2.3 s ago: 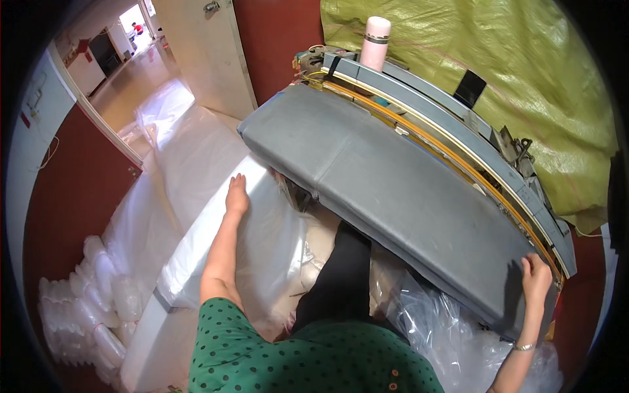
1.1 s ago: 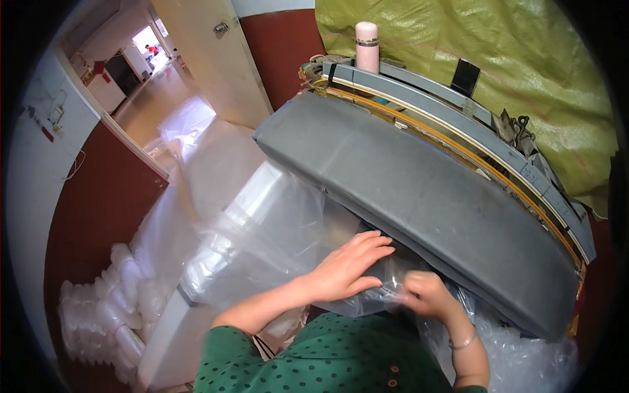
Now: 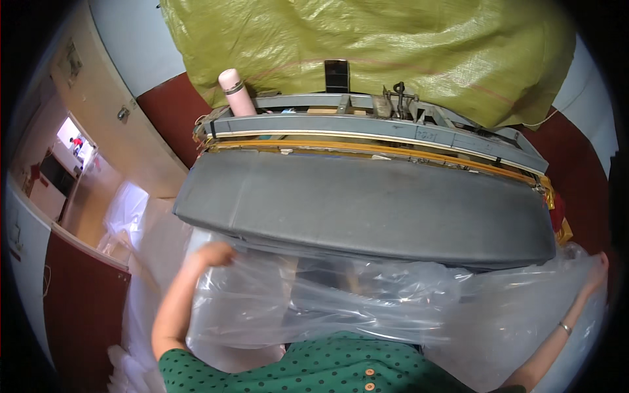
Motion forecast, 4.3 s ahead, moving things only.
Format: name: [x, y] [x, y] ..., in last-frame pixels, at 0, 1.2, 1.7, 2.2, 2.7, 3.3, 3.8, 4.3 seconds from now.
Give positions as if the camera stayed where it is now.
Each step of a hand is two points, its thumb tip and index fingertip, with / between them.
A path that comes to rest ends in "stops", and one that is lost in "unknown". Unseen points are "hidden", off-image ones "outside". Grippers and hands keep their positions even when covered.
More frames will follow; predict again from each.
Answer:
clear plastic sheet: [369, 295] [382, 229] [380, 224] [383, 231] [324, 237] [319, 231] [319, 237] [263, 275]
left hand: [228, 264]/[234, 260] [185, 180]/[183, 179] [206, 181]/[202, 172] [185, 178]/[180, 178] [180, 306]/[167, 303] outside outside [161, 275]/[164, 276]
right hand: [598, 260]/[601, 254] [523, 226]/[534, 221] [523, 221]/[533, 215] [516, 211]/[526, 208] [527, 189]/[534, 181] [496, 160]/[500, 150] [489, 168]/[490, 159] [316, 232]/[303, 205]

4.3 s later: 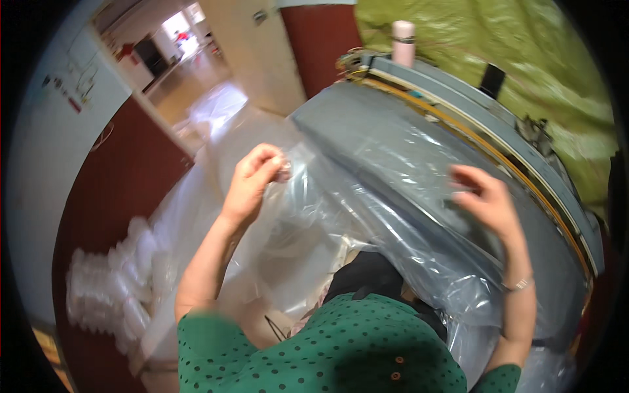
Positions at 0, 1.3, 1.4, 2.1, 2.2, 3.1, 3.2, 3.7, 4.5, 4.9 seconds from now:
clear plastic sheet: [393, 211] [491, 296] [495, 298] [501, 282] [502, 283] [539, 305] [546, 304] [486, 286] [519, 285] [508, 284]
left hand: [280, 158]/[282, 161] [424, 138]/[420, 138] [421, 136]/[417, 137] [420, 135]/[416, 138] [421, 135]/[417, 138] [447, 148]/[442, 148] [445, 146]/[441, 146] [443, 146]/[440, 147] [434, 138]/[432, 137] [437, 139]/[434, 138]
right hand: [458, 198]/[455, 170] outside outside [552, 325]/[548, 333] [554, 324]/[550, 330] unknown

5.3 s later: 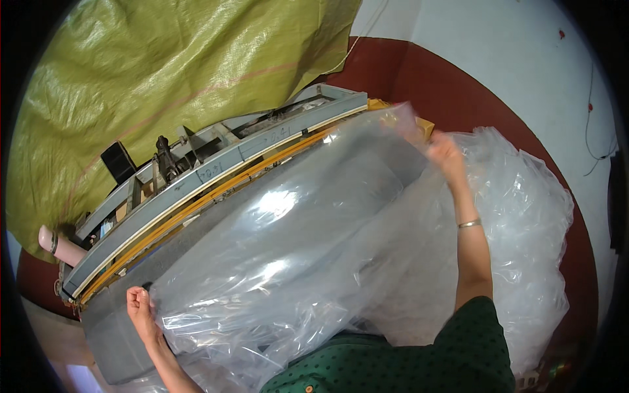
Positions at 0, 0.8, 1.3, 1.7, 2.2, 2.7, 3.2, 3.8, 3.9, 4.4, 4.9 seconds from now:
clear plastic sheet: [310, 251] [304, 272] [295, 269] [297, 269] [223, 347] [245, 333] [184, 344] [233, 330] [234, 327] [244, 328] [255, 288]
left hand: [145, 290]/[144, 292] [152, 292]/[149, 294] [147, 293]/[145, 296] [149, 295]/[148, 290] outside [241, 369]/[235, 360] unknown
right hand: [434, 156]/[437, 141] [395, 168]/[401, 167] [372, 157]/[383, 159] [374, 156]/[379, 154] [380, 146]/[384, 145] [377, 142]/[383, 144] [385, 141]/[389, 142] [406, 145]/[410, 147] [408, 146]/[412, 148] [425, 141]/[425, 141] [372, 127]/[375, 130]

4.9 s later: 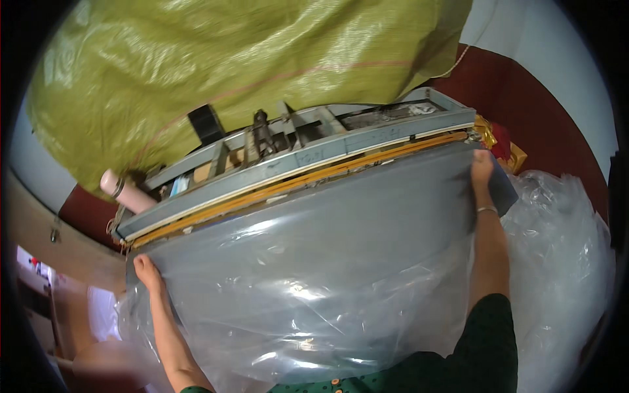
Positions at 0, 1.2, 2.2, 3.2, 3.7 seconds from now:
clear plastic sheet: [324, 280] [275, 274] [321, 314] [310, 314] [296, 302]
left hand: [143, 254]/[146, 257] [150, 242]/[149, 241] [231, 339]/[214, 323] [165, 342]/[162, 327] [151, 340]/[151, 324]
right hand: [479, 149]/[480, 152] [417, 117]/[421, 110] [499, 176]/[503, 178] [513, 187]/[517, 186] [516, 186]/[519, 186]

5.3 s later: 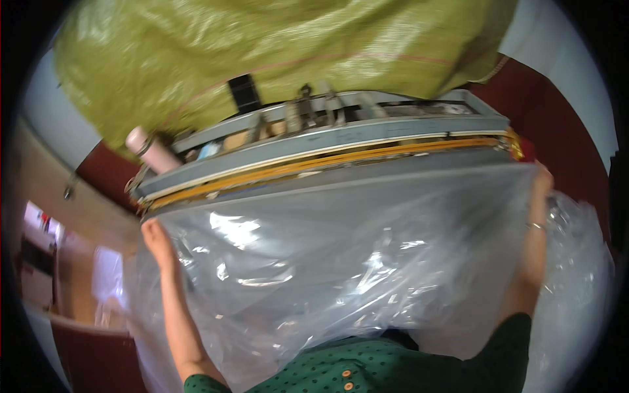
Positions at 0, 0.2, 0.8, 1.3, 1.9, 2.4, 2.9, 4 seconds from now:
clear plastic sheet: [344, 265] [340, 260] [336, 239] [331, 248] [270, 277] [299, 269] [354, 288] [337, 289]
left hand: [154, 221]/[157, 221] [154, 225]/[156, 228] [148, 212]/[148, 215] [150, 214]/[151, 214] [121, 255]/[119, 256] [197, 327]/[172, 312] [254, 301]/[248, 295] [220, 243]/[215, 243]
right hand: [538, 162]/[539, 161] [493, 151]/[494, 153] [485, 143]/[488, 145] [493, 142]/[495, 142] [209, 214]/[207, 190] [429, 173]/[435, 176] [516, 186]/[520, 185] [513, 185]/[514, 189]

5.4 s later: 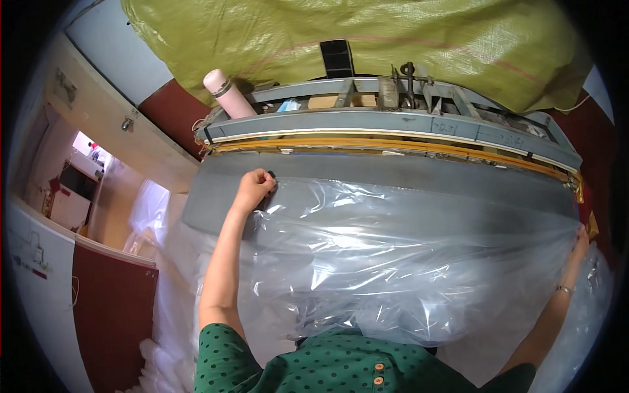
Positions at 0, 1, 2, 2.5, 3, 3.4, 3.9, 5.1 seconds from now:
clear plastic sheet: [388, 265] [416, 252] [415, 230] [403, 238] [390, 269] [378, 294] [359, 295] [420, 278]
left hand: [273, 182]/[270, 185] [201, 155]/[206, 155] [228, 149]/[226, 151] [237, 168]/[235, 169] [335, 188]/[336, 189] [331, 217]/[325, 214] [329, 209]/[323, 203] [306, 204]/[308, 189]
right hand: [582, 226]/[581, 223] [582, 202]/[580, 199] [557, 178]/[558, 179] [557, 188]/[562, 186] [557, 311]/[559, 309] [424, 206]/[420, 180] [341, 205]/[340, 213] [575, 222]/[572, 226]

